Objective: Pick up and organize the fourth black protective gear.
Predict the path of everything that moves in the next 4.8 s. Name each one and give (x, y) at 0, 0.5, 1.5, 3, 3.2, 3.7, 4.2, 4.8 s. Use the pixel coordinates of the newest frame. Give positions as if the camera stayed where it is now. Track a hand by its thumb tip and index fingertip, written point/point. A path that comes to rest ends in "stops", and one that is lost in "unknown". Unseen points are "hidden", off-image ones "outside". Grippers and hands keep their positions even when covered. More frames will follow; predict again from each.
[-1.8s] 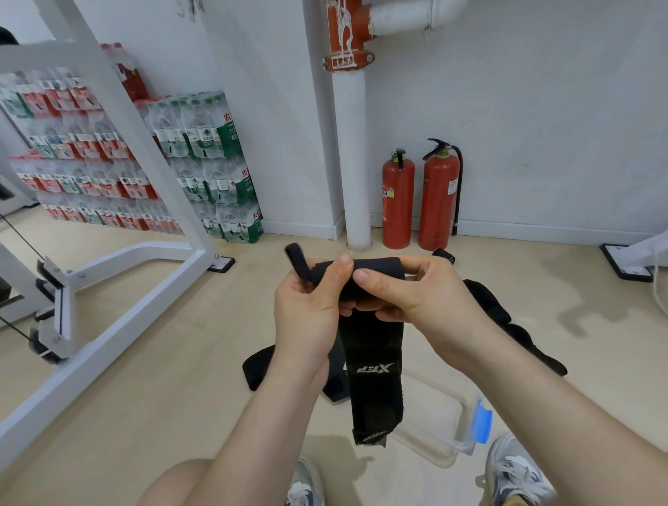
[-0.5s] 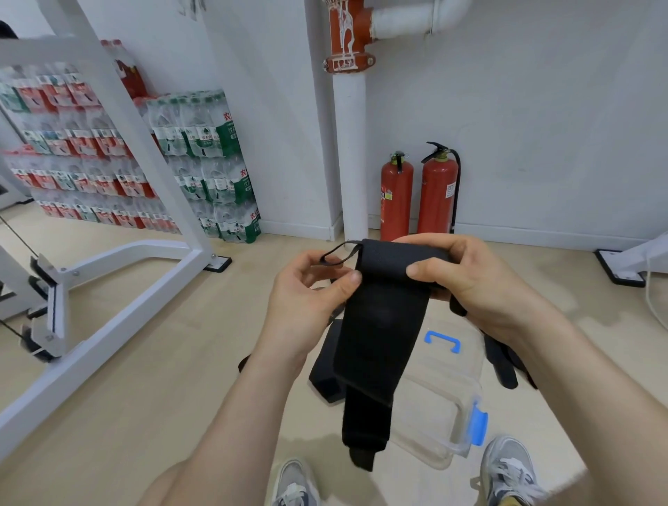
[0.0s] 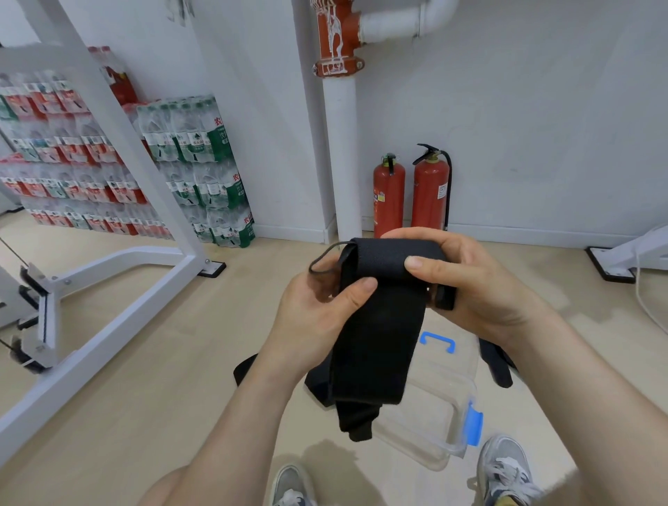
black XTEP wrist wrap: (381, 308) (369, 323) (373, 327) (382, 330) (395, 320) (367, 294) (374, 324) (373, 323)
left hand: (379, 278)/(372, 254) (361, 263)/(360, 251) (360, 273)/(363, 264) (380, 331)/(381, 290) (376, 310)/(371, 271) (351, 268)/(345, 254) (362, 302)/(371, 266) (381, 341)/(383, 282)
right hand: (405, 264)/(381, 243) (374, 264)/(366, 257) (379, 285)/(360, 266) (383, 337)/(375, 308) (382, 308)/(383, 260) (372, 299)/(374, 275) (370, 279)/(360, 279) (383, 331)/(366, 273)

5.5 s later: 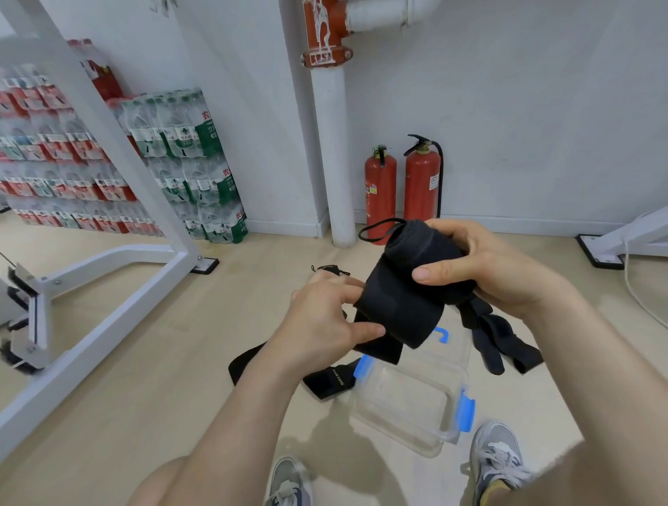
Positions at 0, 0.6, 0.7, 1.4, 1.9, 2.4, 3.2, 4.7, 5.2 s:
black XTEP wrist wrap: (409, 282) (405, 290) (401, 284) (400, 294) (406, 288) (400, 286) (402, 292) (401, 287) (390, 294)
left hand: (388, 324)/(391, 314) (410, 336)/(376, 296) (404, 336)/(385, 307) (407, 355)/(375, 367) (386, 327)/(391, 330) (374, 332)/(388, 316) (396, 329)/(380, 279) (323, 420)/(333, 411) (370, 302)/(334, 239)
right hand: (410, 284)/(400, 252) (401, 261)/(421, 225) (400, 257)/(421, 220) (407, 253)/(433, 224) (411, 264)/(427, 229) (401, 263)/(420, 222) (420, 272)/(407, 231) (422, 243)/(431, 192) (381, 289)/(375, 236)

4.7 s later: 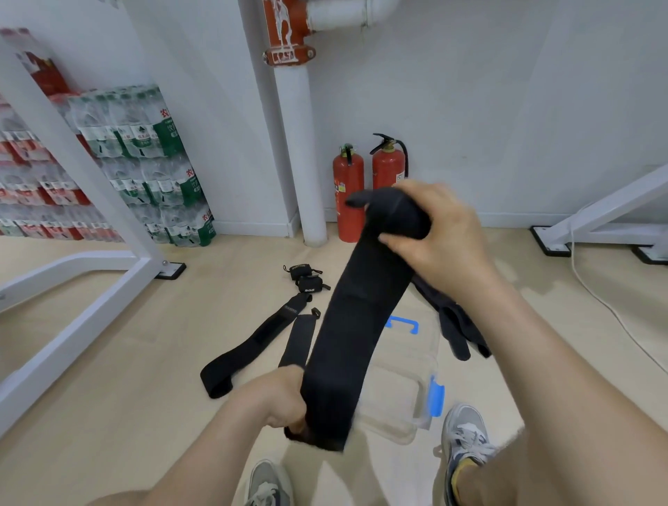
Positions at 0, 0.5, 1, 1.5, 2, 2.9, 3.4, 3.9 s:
black XTEP wrist wrap: (367, 282) (356, 289) (335, 289) (329, 290) (336, 304) (338, 312) (326, 299) (329, 305)
left hand: (297, 417)/(307, 407) (337, 297)/(300, 237) (320, 269)/(309, 241) (329, 287)/(316, 246) (331, 274)/(323, 255) (338, 310)/(331, 259) (326, 285)/(318, 249) (327, 278)/(317, 257)
right hand: (385, 239)/(391, 189) (347, 285)/(340, 234) (336, 285)/(345, 238) (337, 292)/(330, 286) (335, 278)/(330, 275) (344, 268)/(326, 275) (329, 270)/(321, 253) (329, 299)/(320, 253)

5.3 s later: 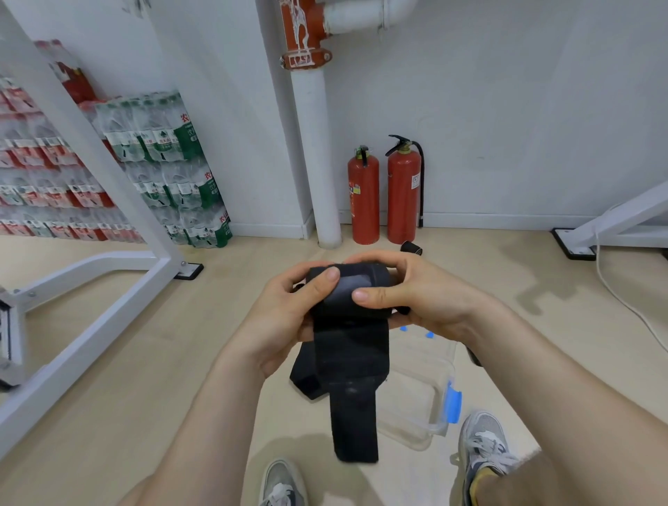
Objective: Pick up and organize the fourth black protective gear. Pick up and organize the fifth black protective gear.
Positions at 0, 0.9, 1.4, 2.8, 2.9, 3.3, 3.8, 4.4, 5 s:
black XTEP wrist wrap: (351, 308) (358, 280) (353, 270) (334, 292) (334, 291) (342, 299) (336, 319) (324, 425) (327, 401)
left hand: (340, 272)/(347, 268) (352, 293)/(356, 300) (346, 295)/(341, 283) (322, 279)/(318, 269) (322, 281)/(318, 270) (331, 281)/(336, 267) (319, 278)/(322, 298) (319, 387)/(314, 398) (403, 329)/(425, 339)
right hand: (354, 292)/(340, 267) (369, 260)/(362, 258) (359, 273)/(362, 236) (347, 319)/(317, 263) (347, 319)/(317, 267) (337, 279)/(330, 278) (325, 314)/(324, 295) (348, 400)/(338, 394) (440, 314)/(428, 308)

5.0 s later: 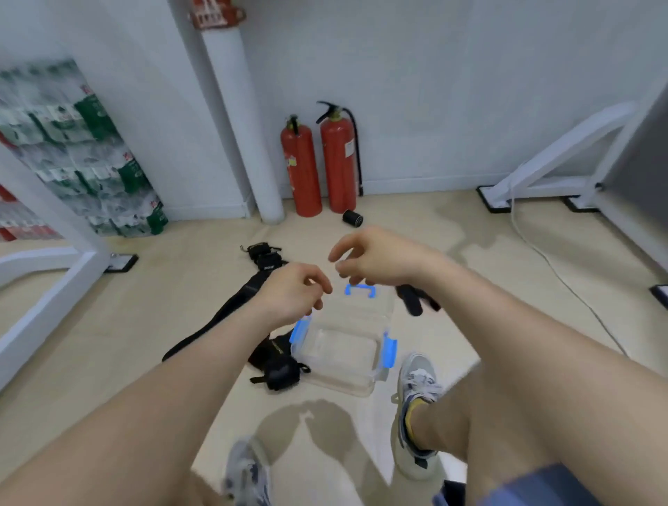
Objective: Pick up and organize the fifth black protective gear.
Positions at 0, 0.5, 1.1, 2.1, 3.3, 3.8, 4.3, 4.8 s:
black wrist wrap with white lettering and yellow diamond: (385, 250) (385, 250) (385, 250) (366, 248) (323, 271) (260, 363) (262, 393) (245, 333)
black wrist wrap with yellow lettering: (266, 349) (266, 349) (266, 349) (266, 349) (266, 349) (266, 349) (255, 332) (240, 289)
left hand: (318, 282)/(338, 288) (383, 276)/(394, 281) (366, 273)/(376, 269) (356, 245)/(362, 235) (308, 290)/(305, 315) (225, 368)/(238, 360) (252, 351)/(250, 348) (207, 269)/(219, 267)
right hand: (345, 262)/(336, 259) (435, 276)/(427, 273) (403, 270)/(402, 263) (392, 243)/(384, 248) (325, 212)/(321, 207) (258, 343)/(250, 353) (255, 365)/(250, 378) (232, 305)/(229, 313)

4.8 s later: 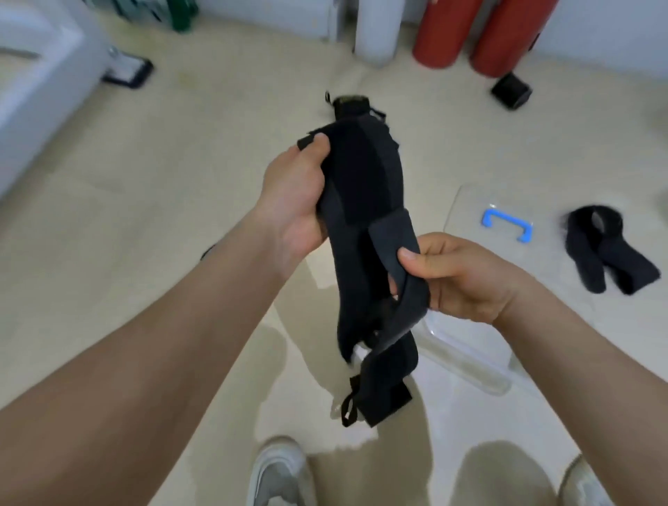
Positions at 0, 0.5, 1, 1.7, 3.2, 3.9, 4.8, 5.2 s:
black wrist wrap with white lettering and yellow diamond: (395, 313) outside hidden hidden hidden hidden hidden hidden
black wrist wrap with yellow lettering: (360, 193) (403, 183) outside hidden hidden hidden hidden hidden
left hand: (322, 142)/(346, 141) (469, 102)/(468, 40) unknown
right hand: (395, 258)/(395, 282) outside/(667, 385) unknown

